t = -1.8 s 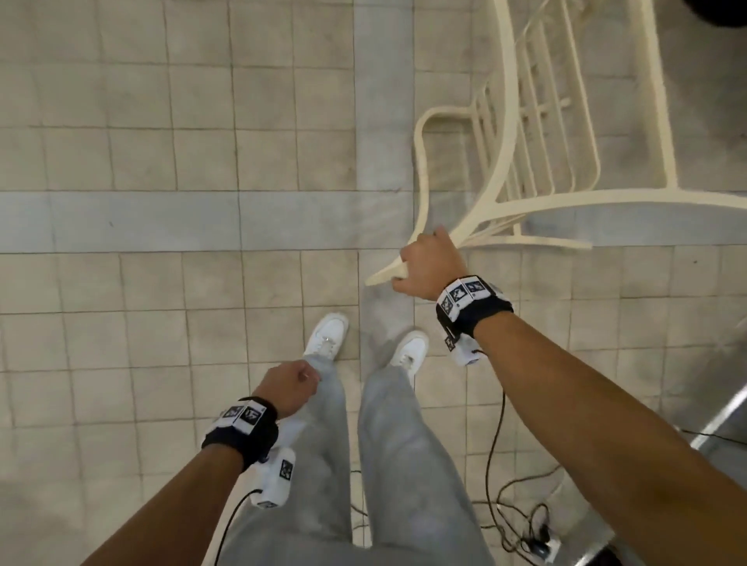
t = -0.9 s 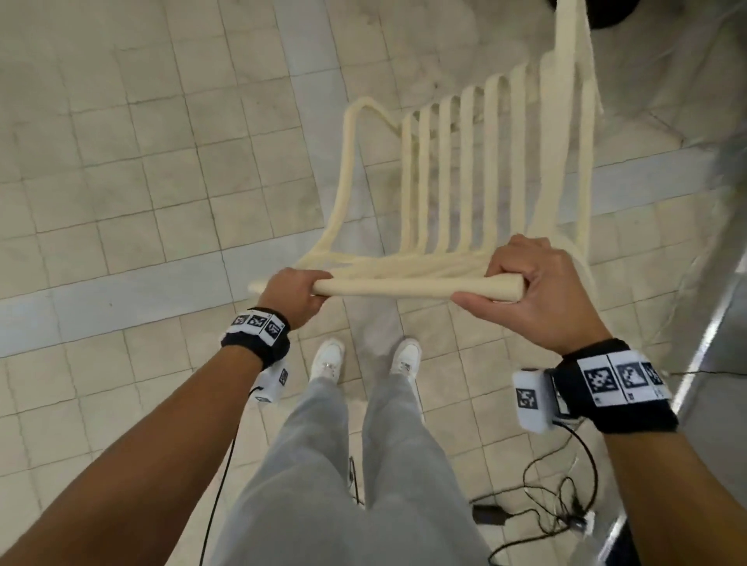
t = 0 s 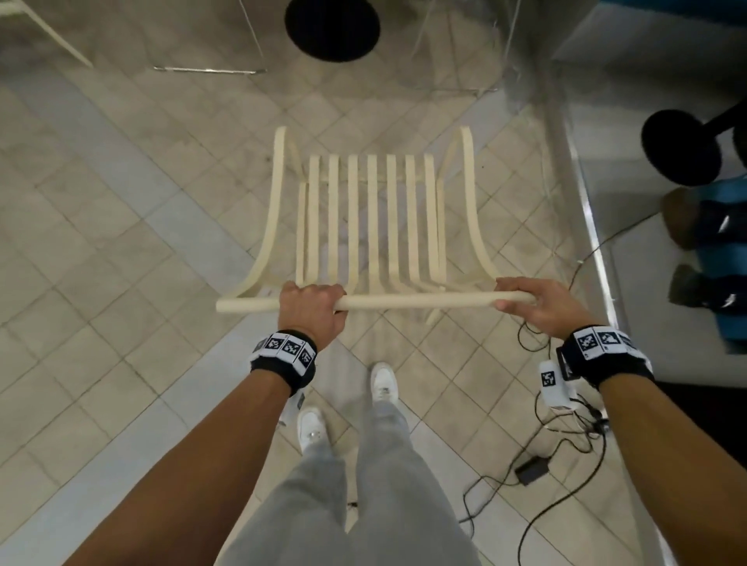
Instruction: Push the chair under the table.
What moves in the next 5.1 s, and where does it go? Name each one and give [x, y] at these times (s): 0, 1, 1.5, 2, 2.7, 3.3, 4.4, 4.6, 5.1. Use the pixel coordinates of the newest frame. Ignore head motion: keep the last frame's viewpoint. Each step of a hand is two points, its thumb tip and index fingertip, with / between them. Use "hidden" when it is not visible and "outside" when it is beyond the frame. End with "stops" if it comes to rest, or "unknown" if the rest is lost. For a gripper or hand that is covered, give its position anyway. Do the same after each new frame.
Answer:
cream slatted armchair: [373, 233] [395, 217] [387, 167] [366, 72] outside outside outside outside outside
left hand: [341, 309]/[334, 305] [427, 298]/[376, 299] [418, 243]/[370, 250] [398, 137]/[352, 151] [398, 18]/[354, 40] outside outside outside outside
right hand: [497, 304]/[494, 289] [519, 438]/[527, 448] [505, 369]/[503, 376] [477, 294]/[475, 303] [485, 189]/[483, 196] [493, 148]/[491, 155] [450, 102]/[447, 109] [459, 88]/[455, 96] outside

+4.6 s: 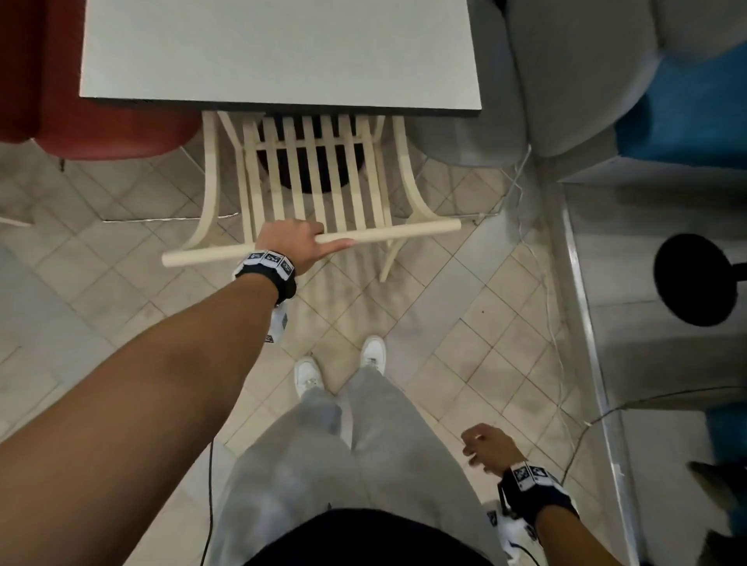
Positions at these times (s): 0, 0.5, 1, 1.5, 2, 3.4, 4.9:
cream slatted armchair: [314, 190] [325, 185] [311, 178] [303, 182] [300, 192] [292, 195] [293, 190]
left hand: [354, 243]/[311, 249] [290, 243]/[276, 227] [262, 236]/[248, 235] [258, 241]/[246, 240] [265, 258]/[245, 257] [250, 259]/[239, 254] [236, 250]/[230, 239]
right hand: [467, 440]/[462, 443] [429, 268]/[423, 268] [371, 226]/[390, 221] [366, 238]/[390, 231] [368, 247]/[392, 242] [356, 249]/[379, 244] [374, 241]/[380, 230]

